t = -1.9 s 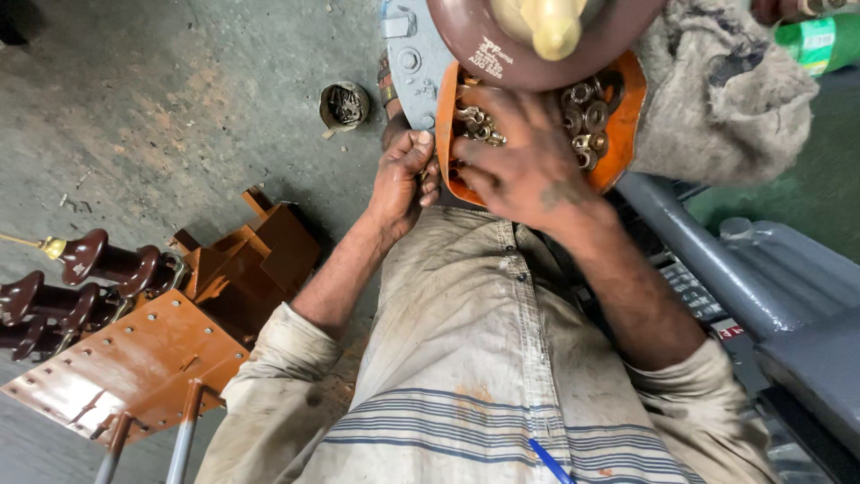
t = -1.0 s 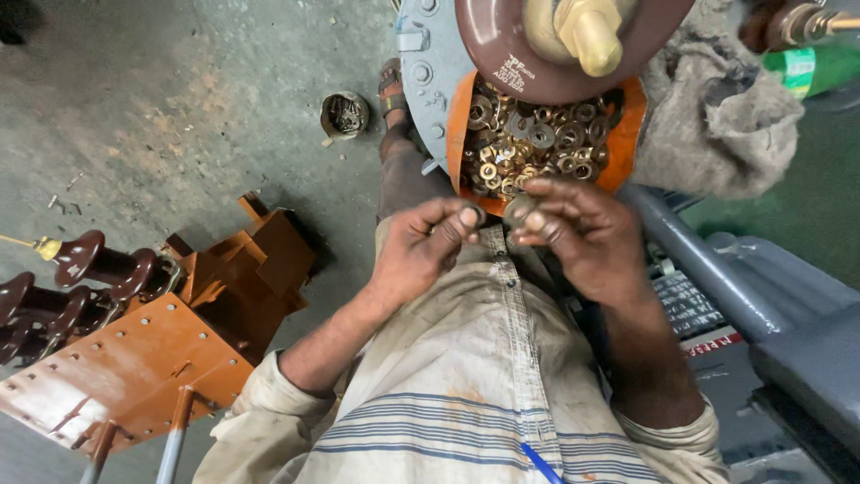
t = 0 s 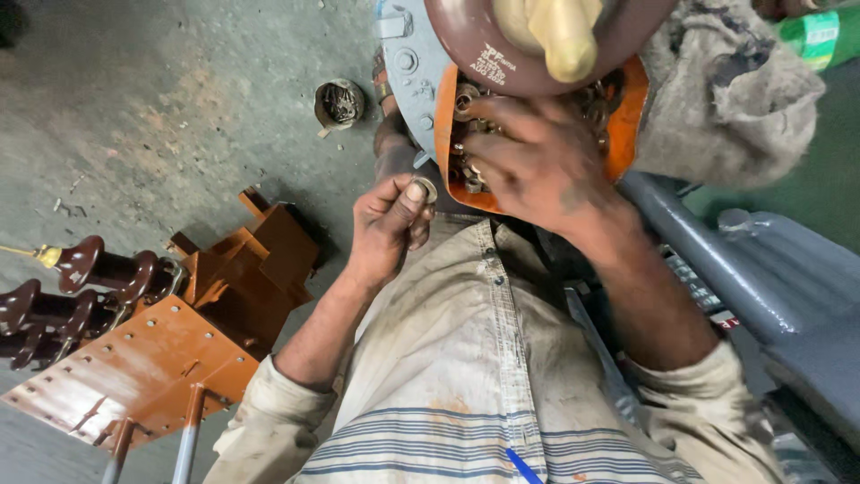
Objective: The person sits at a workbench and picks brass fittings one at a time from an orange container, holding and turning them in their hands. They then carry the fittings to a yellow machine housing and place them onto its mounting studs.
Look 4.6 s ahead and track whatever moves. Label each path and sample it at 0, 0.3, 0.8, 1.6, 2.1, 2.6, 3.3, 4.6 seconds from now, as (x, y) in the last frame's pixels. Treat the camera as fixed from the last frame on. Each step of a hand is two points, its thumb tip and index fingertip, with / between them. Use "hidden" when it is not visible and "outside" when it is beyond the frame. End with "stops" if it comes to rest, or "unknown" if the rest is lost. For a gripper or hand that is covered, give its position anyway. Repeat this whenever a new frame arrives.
small stack of brass washers: (423, 191) (433, 171) (426, 167) (430, 167) (431, 166) (431, 165) (427, 164) (419, 166)
left hand: (414, 189)/(427, 194) (423, 170)/(435, 177) (418, 165)/(428, 177) (423, 162)/(429, 178) (422, 161)/(430, 175) (423, 159)/(435, 171) (420, 158)/(425, 173) (411, 156)/(421, 176)
right hand: (482, 159)/(471, 141) (498, 152)/(498, 137) (458, 138)/(459, 93) (498, 102)/(503, 101) (613, 150)/(623, 145) (478, 123)/(487, 89) (526, 114)/(531, 88) (496, 153)/(486, 114)

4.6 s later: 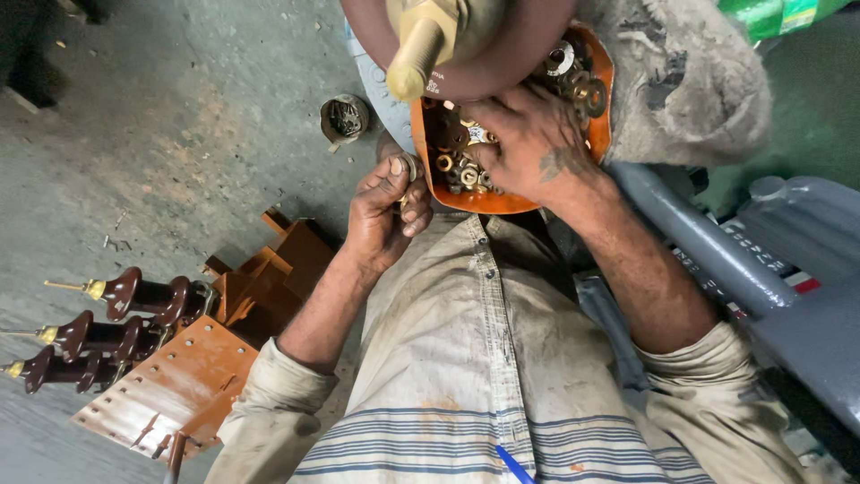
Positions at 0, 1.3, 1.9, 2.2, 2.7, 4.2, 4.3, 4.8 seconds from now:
small stack of brass washers: (404, 167) (395, 171) (402, 170) (403, 169) (399, 166) (460, 218) (465, 215) (432, 209)
wide grey washer: hidden hidden hidden hidden hidden (511, 199) (505, 205) (532, 185)
left hand: (395, 158)/(408, 177) (387, 166)/(399, 177) (393, 165)/(405, 180) (393, 164)/(406, 177) (393, 160)/(401, 176) (451, 223)/(463, 217) (458, 222)/(469, 215) (421, 212)/(433, 213)
right hand: (480, 145)/(464, 108) (437, 129)/(427, 110) (497, 145)/(480, 110) (458, 131)/(468, 120) (459, 109)/(454, 102) (547, 202)/(526, 173) (532, 213)/(519, 182) (557, 162)/(557, 140)

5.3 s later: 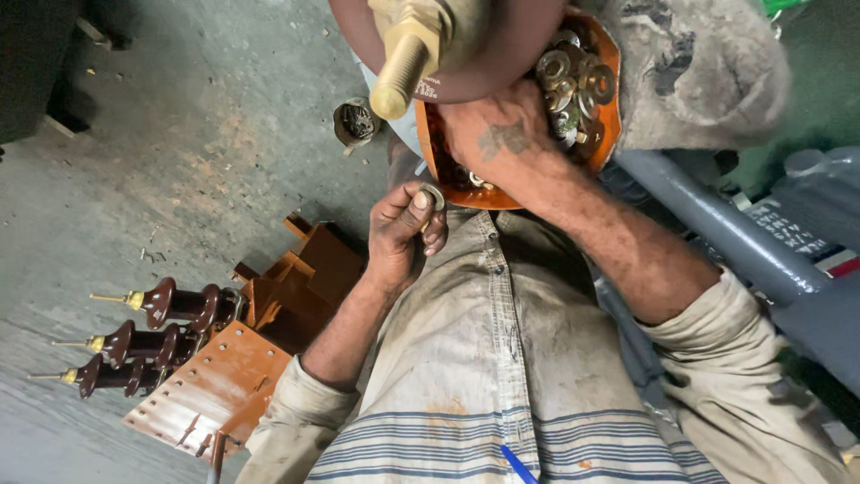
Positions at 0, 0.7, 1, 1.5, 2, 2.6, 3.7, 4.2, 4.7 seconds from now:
left hand: (422, 198)/(431, 204) (432, 195)/(445, 203) (436, 193)/(448, 202) (437, 192)/(449, 200) (432, 191)/(443, 199) (420, 197)/(431, 202) (426, 185)/(437, 195) (425, 184)/(438, 192) (431, 180)/(441, 188)
right hand: (445, 108)/(444, 94) (542, 118)/(544, 102) (555, 121)/(547, 109) (596, 115)/(572, 130) (493, 140)/(504, 135) (462, 108)/(474, 107) (540, 130)/(530, 142) (493, 116)/(473, 92) (480, 123)/(478, 109)

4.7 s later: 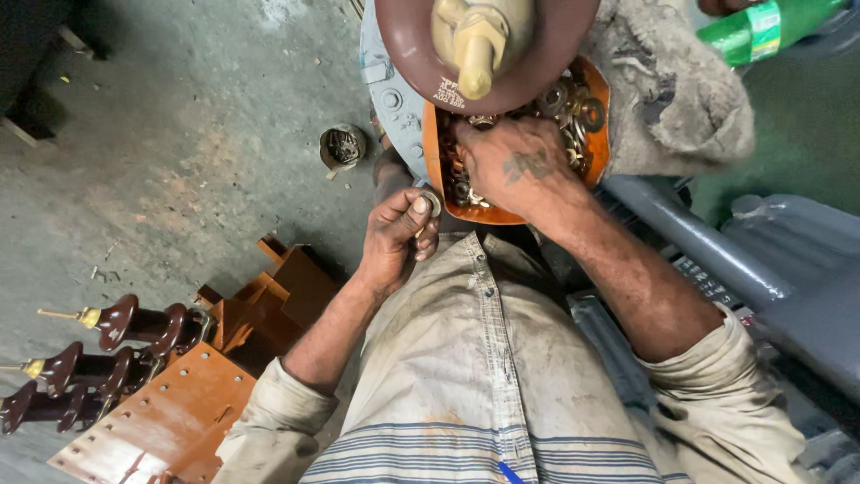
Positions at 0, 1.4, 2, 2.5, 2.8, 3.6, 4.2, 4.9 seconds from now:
small stack of brass washers: (429, 203) (419, 195) (404, 179) (369, 152) (364, 157) (367, 177) (372, 173) (378, 177)
large dark washer: hidden hidden hidden hidden hidden hidden (528, 189) (506, 218)
left hand: (422, 200)/(431, 208) (412, 191)/(423, 199) (396, 173)/(403, 184) (358, 143)/(370, 157) (358, 151)/(367, 162) (358, 168)/(363, 182) (363, 166)/(370, 177) (369, 167)/(385, 175)
right hand: (470, 149)/(468, 137) (487, 141)/(487, 134) (442, 106)/(444, 101) (487, 179)/(490, 185) (458, 153)/(477, 139) (486, 187)/(480, 164) (545, 191)/(542, 167) (516, 215)/(519, 193)

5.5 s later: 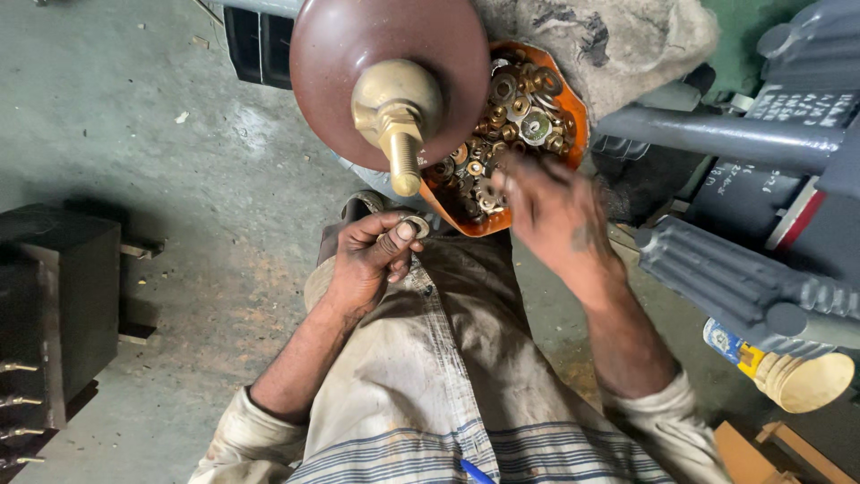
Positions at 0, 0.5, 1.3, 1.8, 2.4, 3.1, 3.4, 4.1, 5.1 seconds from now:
small stack of brass washers: (415, 227) (418, 227) (437, 236) (463, 239) (437, 231) (430, 238) (508, 272) (700, 449) outside
pale metal washer: hidden hidden (540, 208) (524, 210) (499, 185) (473, 158) (473, 158) hidden hidden
copper-toned washer: hidden hidden (559, 242) (548, 245) hidden hidden (573, 309) (713, 475) outside
left hand: (404, 228)/(417, 229) (408, 227)/(420, 228) (428, 235)/(441, 235) (467, 257)/(465, 241) (428, 233)/(447, 236) (421, 238)/(438, 245) (500, 276)/(514, 268) (704, 450)/(698, 449) outside
right hand: (510, 173)/(505, 151) (525, 115)/(536, 109) (607, 196)/(539, 175) (594, 197)/(525, 177) (528, 179)/(524, 154) (521, 200)/(512, 167) (583, 304)/(557, 275) (719, 480)/(712, 463) outside

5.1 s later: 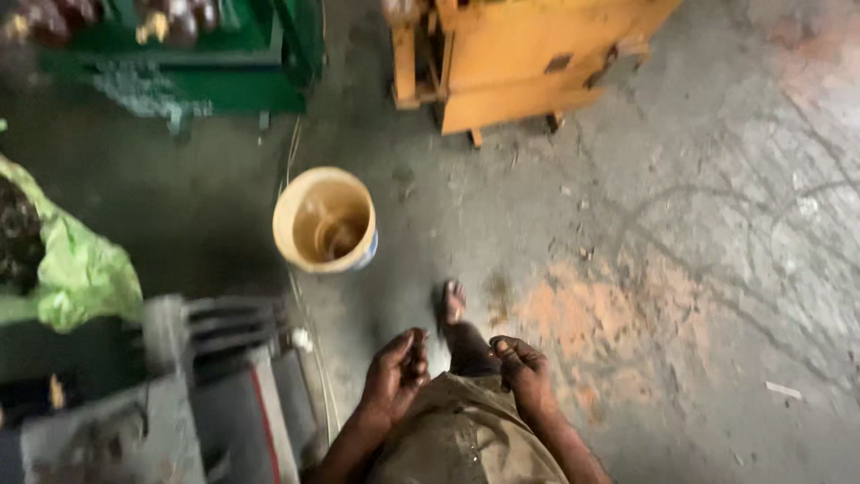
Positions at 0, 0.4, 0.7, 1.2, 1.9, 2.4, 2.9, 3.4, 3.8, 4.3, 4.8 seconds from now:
small stack of brass washers: (418, 342) (369, 221) (348, 98) outside outside outside outside outside outside outside outside
copper-toned washer: (499, 346) hidden hidden hidden hidden hidden hidden outside outside outside outside
left hand: (406, 335)/(421, 337) (358, 214)/(374, 219) (341, 94)/(353, 100) outside outside outside outside outside outside outside outside
right hand: (501, 345)/(492, 346) (484, 152)/(482, 154) (458, 43)/(456, 49) outside outside outside outside outside outside outside outside

